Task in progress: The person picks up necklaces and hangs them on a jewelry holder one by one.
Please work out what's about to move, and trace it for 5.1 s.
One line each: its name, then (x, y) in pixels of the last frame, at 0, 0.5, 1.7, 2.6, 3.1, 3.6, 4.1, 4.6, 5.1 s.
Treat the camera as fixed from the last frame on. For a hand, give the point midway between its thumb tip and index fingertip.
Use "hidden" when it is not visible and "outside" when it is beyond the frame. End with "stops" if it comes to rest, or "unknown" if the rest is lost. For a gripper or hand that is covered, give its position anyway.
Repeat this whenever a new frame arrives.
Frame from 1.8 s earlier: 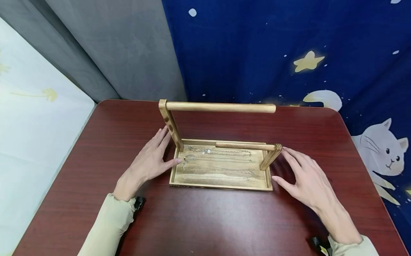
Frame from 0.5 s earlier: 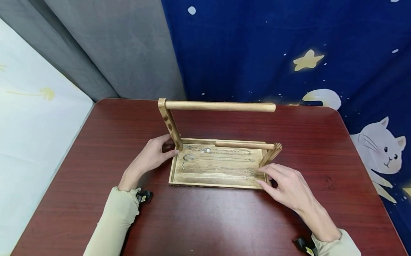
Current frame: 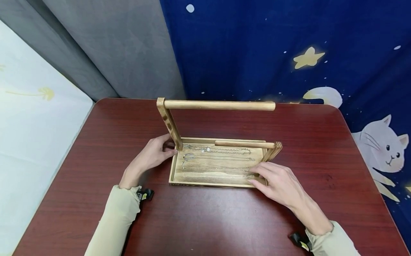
right hand: (245, 177) (237, 178) (232, 175) stops

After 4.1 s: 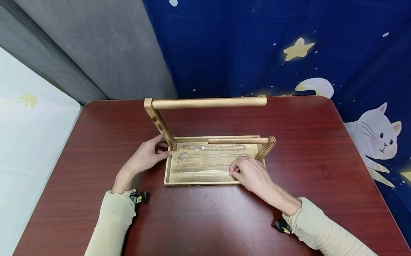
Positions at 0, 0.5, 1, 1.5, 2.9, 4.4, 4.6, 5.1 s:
bright silver chain necklace: (220, 173) (220, 173) (220, 172) (221, 172) (224, 173) (231, 174) (237, 174) (247, 169)
right hand: (227, 173) (228, 174) (227, 174) (226, 172) (230, 170) (235, 172) (238, 170) (246, 163)

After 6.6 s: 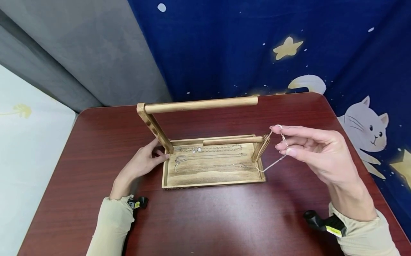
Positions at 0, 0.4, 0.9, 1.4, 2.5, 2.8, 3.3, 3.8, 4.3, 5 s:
bright silver chain necklace: (272, 149) (279, 145) (288, 136) (282, 121) (259, 114) (254, 113) (240, 114) (227, 115) (211, 121) (194, 122)
right hand: (282, 143) (293, 137) (301, 123) (294, 104) (265, 93) (256, 91) (241, 95) (224, 96) (201, 102) (182, 102)

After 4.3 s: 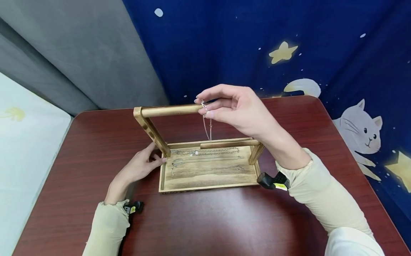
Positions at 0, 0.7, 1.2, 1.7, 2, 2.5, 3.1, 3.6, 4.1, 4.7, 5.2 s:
bright silver chain necklace: (207, 124) (191, 124) (182, 128) (172, 130) (166, 132) (162, 132) stops
right hand: (198, 105) (179, 105) (167, 109) (159, 114) (153, 117) (149, 122) (154, 131) (160, 132) (169, 133) (185, 135) (196, 142)

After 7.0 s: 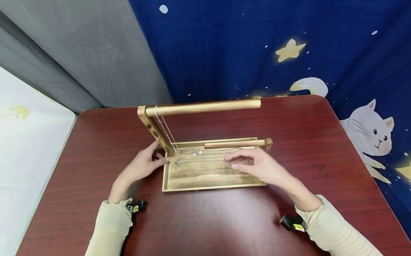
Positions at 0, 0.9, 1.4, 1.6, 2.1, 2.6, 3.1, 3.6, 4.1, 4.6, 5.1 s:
thin rose-gold pendant necklace: (209, 169) (209, 169) (209, 169) (209, 169) (209, 169) (210, 170) (213, 169) (214, 169) (216, 171) (219, 171) (221, 171)
right hand: (225, 164) (222, 164) (222, 167) (222, 168) (223, 170) (225, 172) (224, 170) (221, 171) (221, 172) (222, 168) (223, 167)

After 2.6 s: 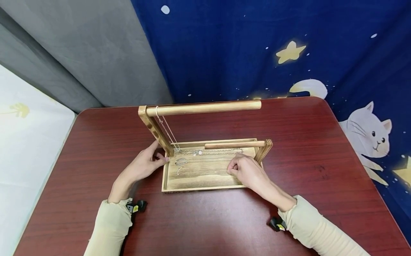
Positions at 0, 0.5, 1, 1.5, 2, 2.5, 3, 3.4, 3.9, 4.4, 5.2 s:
thin rose-gold pendant necklace: (211, 170) (213, 169) (215, 170) (217, 171) (221, 171) (224, 172) (227, 172) (239, 171) (253, 161) (272, 153) (293, 135)
right hand: (225, 172) (223, 170) (221, 171) (221, 173) (222, 168) (223, 167) (227, 169) (235, 165) (253, 154) (272, 141) (299, 119)

